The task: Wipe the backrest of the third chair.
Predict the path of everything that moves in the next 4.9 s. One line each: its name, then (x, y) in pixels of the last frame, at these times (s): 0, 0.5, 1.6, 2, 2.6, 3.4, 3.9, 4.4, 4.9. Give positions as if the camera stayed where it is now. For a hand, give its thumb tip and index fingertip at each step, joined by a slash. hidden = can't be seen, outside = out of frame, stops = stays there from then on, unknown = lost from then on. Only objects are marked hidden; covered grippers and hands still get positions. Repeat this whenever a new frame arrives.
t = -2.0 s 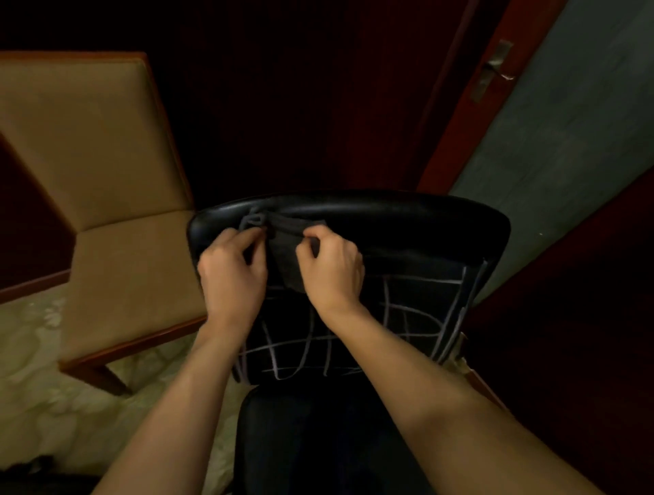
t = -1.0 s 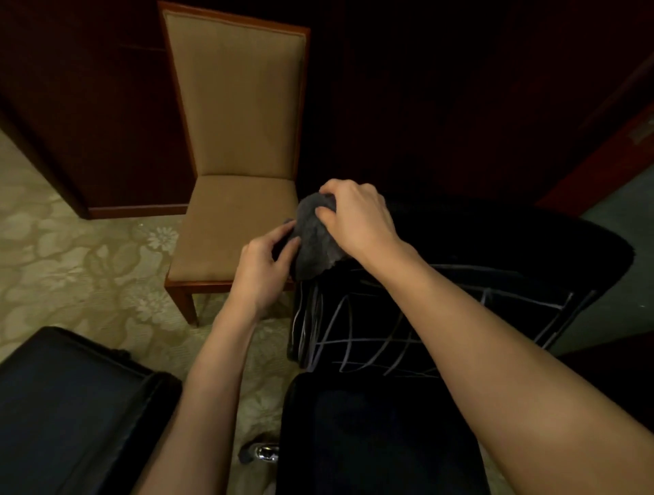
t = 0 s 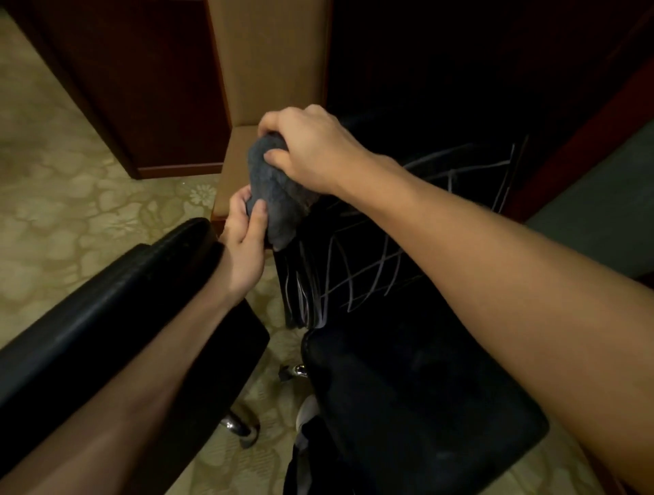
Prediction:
grey cleaning cloth: (274, 192) (240, 201) (298, 360) (282, 401) (278, 414) (287, 400) (204, 329) (227, 330) (229, 379)
left hand: (262, 202)/(257, 188) (241, 218)/(225, 200) (281, 365)/(281, 348) (270, 398)/(250, 384) (263, 412)/(254, 382) (263, 395)/(224, 385) (188, 329)/(148, 317) (218, 322)/(220, 308) (224, 365)/(222, 361)
right hand: (263, 146)/(259, 133) (245, 173)/(230, 136) (319, 348)/(316, 337) (305, 390)/(304, 378) (298, 410)/(299, 402) (311, 398)/(312, 385) (222, 343)/(209, 322) (237, 353)/(238, 328) (239, 403)/(236, 375)

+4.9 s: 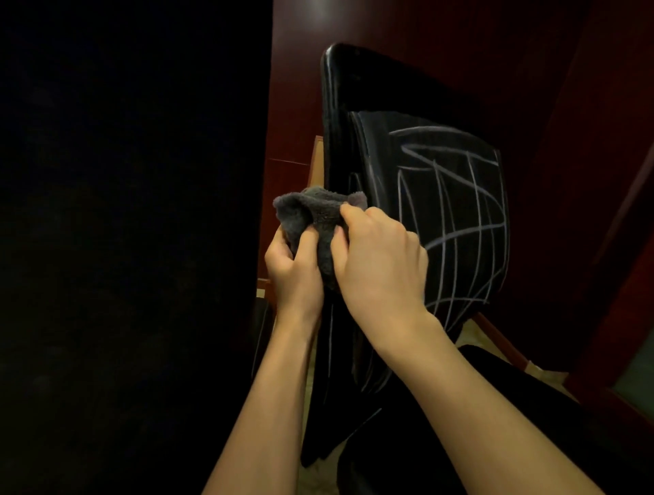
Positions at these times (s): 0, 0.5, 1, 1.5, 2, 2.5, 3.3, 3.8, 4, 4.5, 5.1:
grey cleaning cloth: (320, 220) (327, 287) (324, 356) (316, 362) (323, 223) (319, 334) (309, 480) (312, 453) outside (315, 479) (311, 477)
left hand: (311, 226)/(314, 211) (319, 294)/(311, 263) (319, 352)/(321, 336) (313, 369)/(308, 347) (332, 241)/(312, 213) (317, 344)/(321, 333) (296, 483)/(298, 485) (304, 457)/(304, 454) outside (310, 488)/(315, 485) (303, 484)/(298, 492)
right hand: (336, 215)/(340, 190) (355, 279)/(358, 252) (336, 371)/(344, 340) (338, 367)/(343, 329) (369, 199)/(363, 174) (346, 334)/(345, 296) (324, 488)/(326, 460) (324, 468)/(331, 436) outside/(321, 488) (330, 485)/(333, 455) (327, 492)/(331, 467)

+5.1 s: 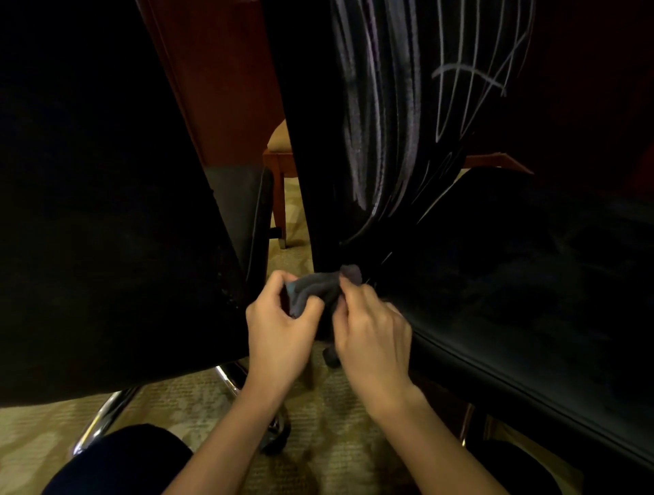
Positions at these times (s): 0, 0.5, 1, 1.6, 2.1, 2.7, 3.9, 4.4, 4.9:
grey cleaning cloth: (323, 289) (336, 274) (335, 271) (321, 249) (303, 224) (305, 202) outside outside outside
left hand: (315, 295)/(309, 299) (328, 284)/(322, 281) (325, 274)/(320, 276) (308, 250)/(309, 247) (297, 236)/(295, 229) (311, 216)/(312, 217) outside outside outside
right hand: (342, 300)/(344, 281) (361, 268)/(361, 257) (358, 260)/(355, 245) (347, 244)/(344, 224) (335, 222)/(330, 202) (321, 203)/(318, 198) outside outside outside

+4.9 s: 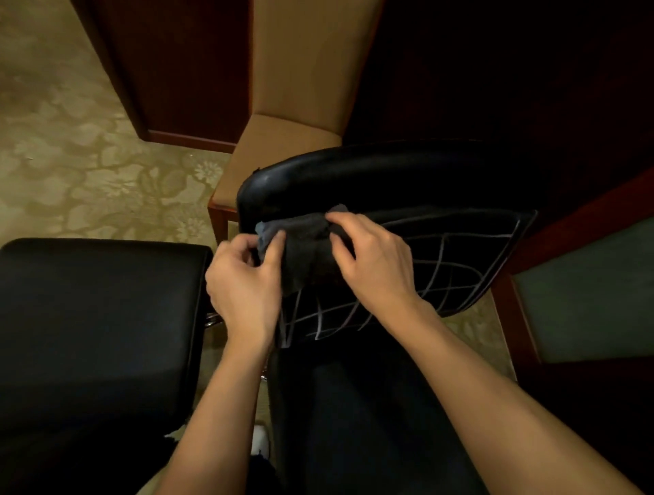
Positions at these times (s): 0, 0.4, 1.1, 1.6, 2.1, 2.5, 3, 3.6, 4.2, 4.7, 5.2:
grey cleaning cloth: (305, 248) (373, 219) (427, 212) (433, 206) (445, 207) (458, 207) (476, 192) (482, 203) (485, 209) (480, 213) (478, 211)
left hand: (275, 229)/(269, 257) (356, 195)/(340, 208) (415, 190)/(395, 197) (420, 182)/(396, 183) (411, 199)/(425, 179) (433, 199)/(441, 187) (452, 190)/(456, 174) (464, 174)/(464, 165) (474, 173)/(475, 166) (454, 211)/(460, 179) (448, 201)/(457, 186)
right hand: (334, 233)/(331, 210) (396, 210)/(400, 194) (447, 216)/(459, 201) (460, 210)/(463, 210) (457, 219)/(473, 204) (466, 224)/(471, 218) (492, 204)/(502, 195) (510, 205)/(525, 197) (512, 211)/(530, 201) (492, 237)/(520, 214) (499, 229)/(507, 216)

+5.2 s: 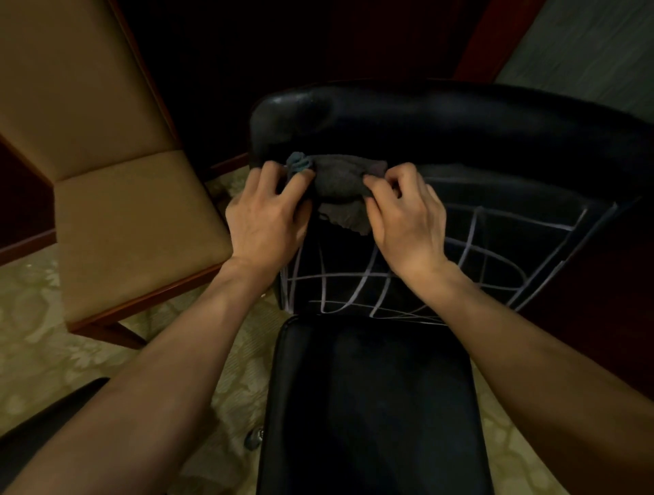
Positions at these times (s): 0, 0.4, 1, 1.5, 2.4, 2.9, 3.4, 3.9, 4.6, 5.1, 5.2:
grey cleaning cloth: (340, 189) (331, 225) (361, 206) (390, 220) (471, 180) (488, 201) (507, 210) (544, 252) outside outside outside
left hand: (302, 197)/(300, 173) (299, 235)/(295, 212) (334, 221)/(327, 194) (366, 235)/(356, 212) (434, 193)/(432, 165) (457, 209)/(454, 191) (477, 221)/(477, 207) (510, 254)/(514, 237) (641, 242)/(642, 224) (626, 259)/(626, 242) (645, 235)/(643, 216)
right hand: (374, 196)/(374, 177) (361, 230)/(361, 213) (392, 209)/(396, 188) (419, 228)/(422, 215) (498, 187)/(503, 171) (518, 206)/(520, 193) (533, 214)/(540, 199) (572, 258)/(575, 247) outside outside outside

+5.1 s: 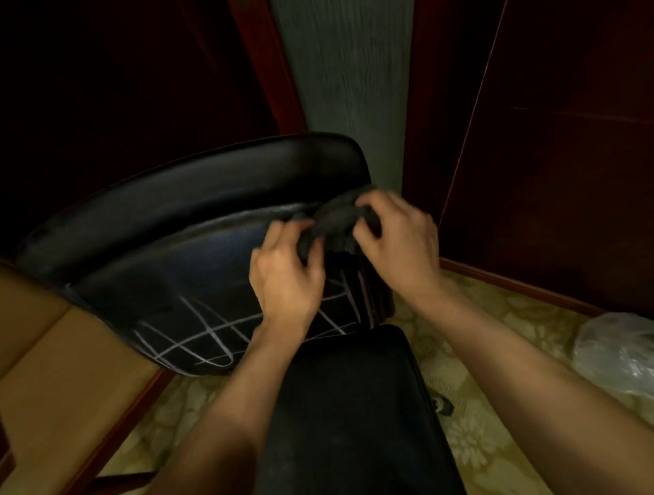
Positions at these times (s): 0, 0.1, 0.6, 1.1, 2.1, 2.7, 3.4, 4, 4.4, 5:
grey cleaning cloth: (335, 220) (332, 201) (334, 246) (310, 290) (273, 308) (224, 296) (133, 281) (102, 315) (127, 367) (128, 383)
left hand: (315, 238)/(310, 224) (309, 215)/(303, 200) (316, 262)/(312, 249) (292, 295)/(289, 283) (255, 313)/(252, 298) (204, 305)/(199, 291) (112, 288)/(110, 274) (92, 330)/(90, 318) (115, 383)/(113, 371) (119, 405)/(116, 393)
right hand: (359, 216)/(358, 202) (357, 199)/(355, 180) (357, 244)/(357, 232) (327, 282)/(330, 270) (286, 297)/(289, 284) (233, 287)/(237, 273) (144, 274)/(150, 261) (104, 306)/(110, 297) (136, 358)/(142, 349) (136, 378)/(138, 364)

